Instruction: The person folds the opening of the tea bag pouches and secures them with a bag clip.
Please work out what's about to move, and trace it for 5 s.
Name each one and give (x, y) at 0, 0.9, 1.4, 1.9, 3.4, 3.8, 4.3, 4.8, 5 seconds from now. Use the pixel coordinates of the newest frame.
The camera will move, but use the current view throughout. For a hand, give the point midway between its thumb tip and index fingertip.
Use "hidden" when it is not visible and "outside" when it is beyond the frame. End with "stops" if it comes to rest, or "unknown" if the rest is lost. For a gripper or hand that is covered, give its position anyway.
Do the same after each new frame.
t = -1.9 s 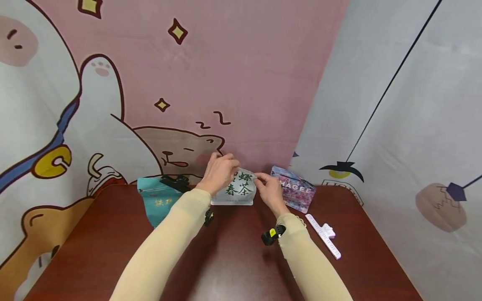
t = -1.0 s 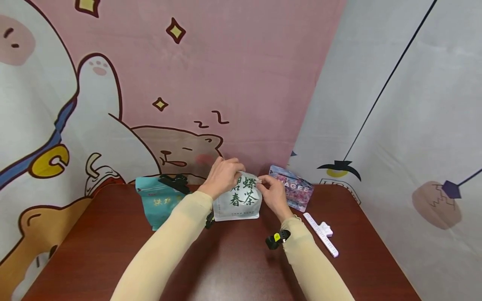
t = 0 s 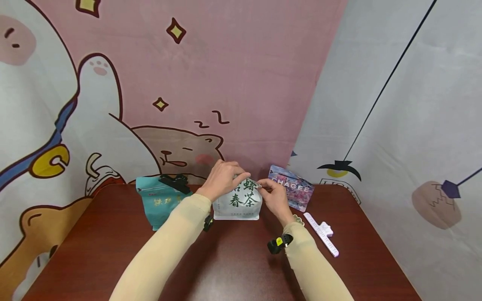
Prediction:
left hand: (253, 177) (250, 180) (248, 181) (246, 183) (243, 181) stops
right hand: (263, 187) (255, 187) (253, 187) (252, 187) (260, 191) (260, 192) (260, 192) (269, 195) (273, 196)

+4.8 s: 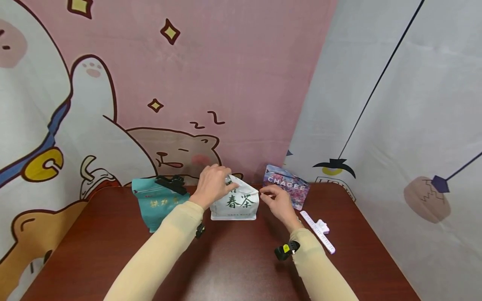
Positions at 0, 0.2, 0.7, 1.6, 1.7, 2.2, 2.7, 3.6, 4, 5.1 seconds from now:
right hand: (266, 194) (270, 196) (280, 201) (293, 211) (294, 212) (297, 214) stops

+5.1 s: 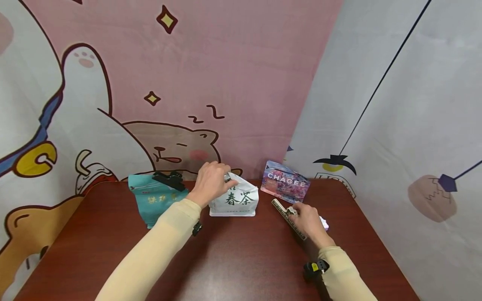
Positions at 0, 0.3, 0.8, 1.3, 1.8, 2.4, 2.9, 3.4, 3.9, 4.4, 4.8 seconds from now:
beige and dark bag clip: (289, 217) (286, 212) (283, 206) (280, 203) (277, 200) (272, 196) (266, 192) (262, 191) (256, 188) (253, 186) (249, 183)
right hand: (297, 213) (296, 208) (294, 202) (292, 200) (288, 197) (282, 193) (277, 190) (271, 186) (267, 185) (264, 183) (260, 181)

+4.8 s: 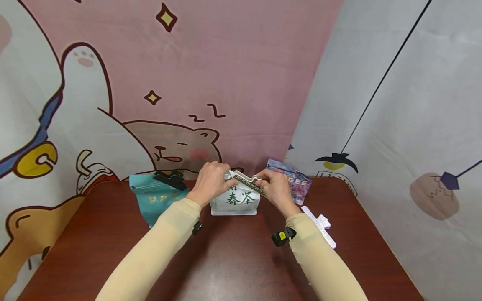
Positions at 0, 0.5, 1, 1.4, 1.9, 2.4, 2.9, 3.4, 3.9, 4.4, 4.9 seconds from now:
right hand: (261, 180) (260, 179) (260, 179) (257, 177) (254, 175) (253, 175) (252, 174) (252, 175) (251, 175) (254, 177) (263, 181)

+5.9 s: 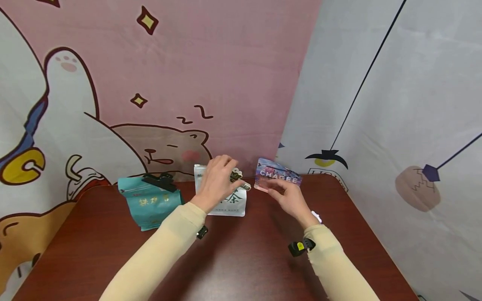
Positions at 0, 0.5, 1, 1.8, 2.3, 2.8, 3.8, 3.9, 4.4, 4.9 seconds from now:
white tea pouch with green characters: (226, 198) (226, 199) (218, 192) stops
pink and blue CHAGEE pouch: (278, 176) (278, 176) (278, 176) (278, 176) (280, 180) (284, 182) (284, 184) stops
pale lilac bag clip: (316, 217) (316, 217) (316, 217) (316, 217) (316, 217) (316, 217) (316, 217) (316, 217) (316, 217) (304, 216)
left hand: (246, 175) (250, 176) (257, 178) (271, 183) (282, 181) (291, 173) (291, 172) (291, 173) (289, 176) (288, 177)
right hand: (273, 187) (280, 191) (290, 193) (304, 189) (306, 184) (309, 180) (304, 180) (303, 180) (302, 179) (300, 182)

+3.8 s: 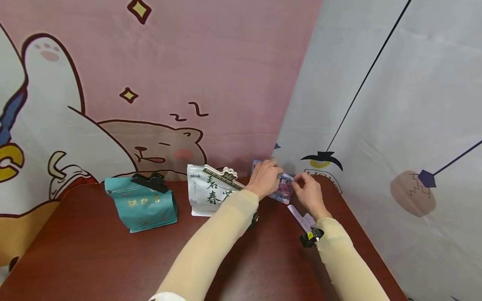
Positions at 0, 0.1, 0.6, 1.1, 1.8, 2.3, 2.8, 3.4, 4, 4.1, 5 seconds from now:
pink and blue CHAGEE pouch: (280, 186) (280, 185) (281, 187) (279, 188) (278, 195) stops
pale lilac bag clip: (303, 221) (303, 221) (303, 221) (302, 220) (303, 225) (306, 229) (306, 229) (306, 229) (306, 229) (306, 229) (309, 233)
left hand: (287, 174) (287, 174) (285, 177) (284, 178) (286, 183) stops
right hand: (300, 182) (299, 182) (298, 181) (296, 184) (292, 187) (297, 188) (298, 190) (299, 192) (306, 198) (308, 201) (316, 221)

